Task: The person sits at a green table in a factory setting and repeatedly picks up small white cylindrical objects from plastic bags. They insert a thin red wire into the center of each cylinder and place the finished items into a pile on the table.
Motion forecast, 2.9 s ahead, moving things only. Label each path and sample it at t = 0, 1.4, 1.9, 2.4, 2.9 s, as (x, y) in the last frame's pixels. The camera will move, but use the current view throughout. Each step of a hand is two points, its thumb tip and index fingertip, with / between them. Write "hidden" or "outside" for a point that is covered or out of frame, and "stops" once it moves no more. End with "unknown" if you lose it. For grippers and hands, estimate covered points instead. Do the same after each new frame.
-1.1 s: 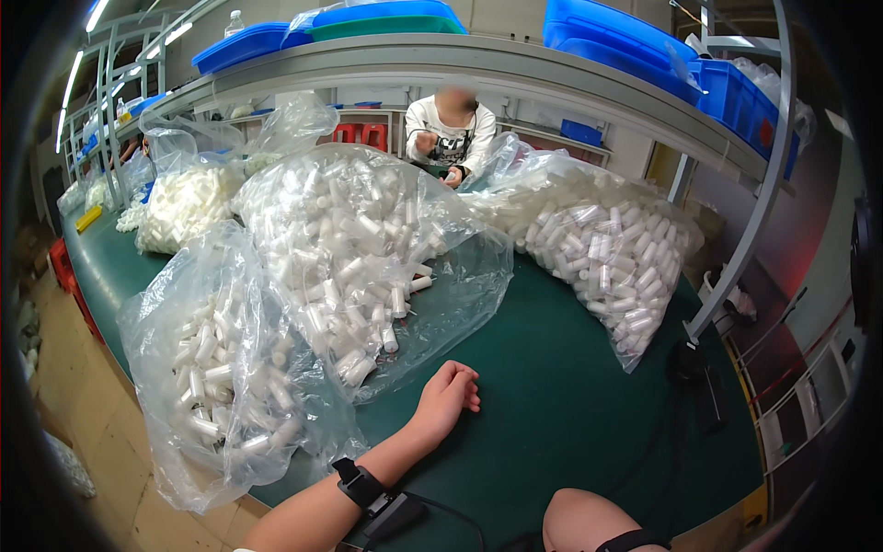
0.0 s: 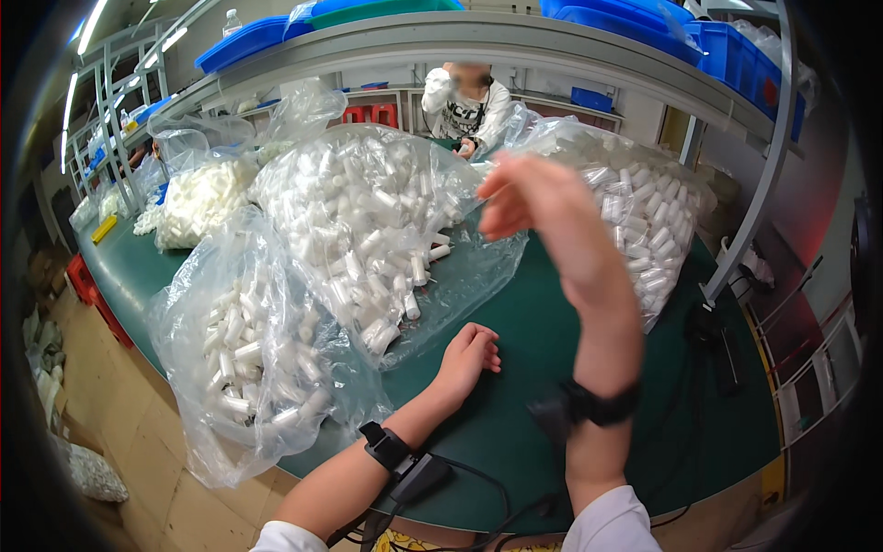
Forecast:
small white cylinder: hidden (449, 293) (470, 300) (456, 296) (455, 286)
left hand: (489, 331)/(495, 338) (456, 313)/(460, 317) (454, 306)/(465, 317) (444, 299)/(462, 312) (442, 293)/(466, 305)
right hand: (512, 167)/(491, 200) (446, 296)/(445, 284) (471, 311)/(469, 297) (444, 272)/(451, 286) (438, 254)/(445, 280)

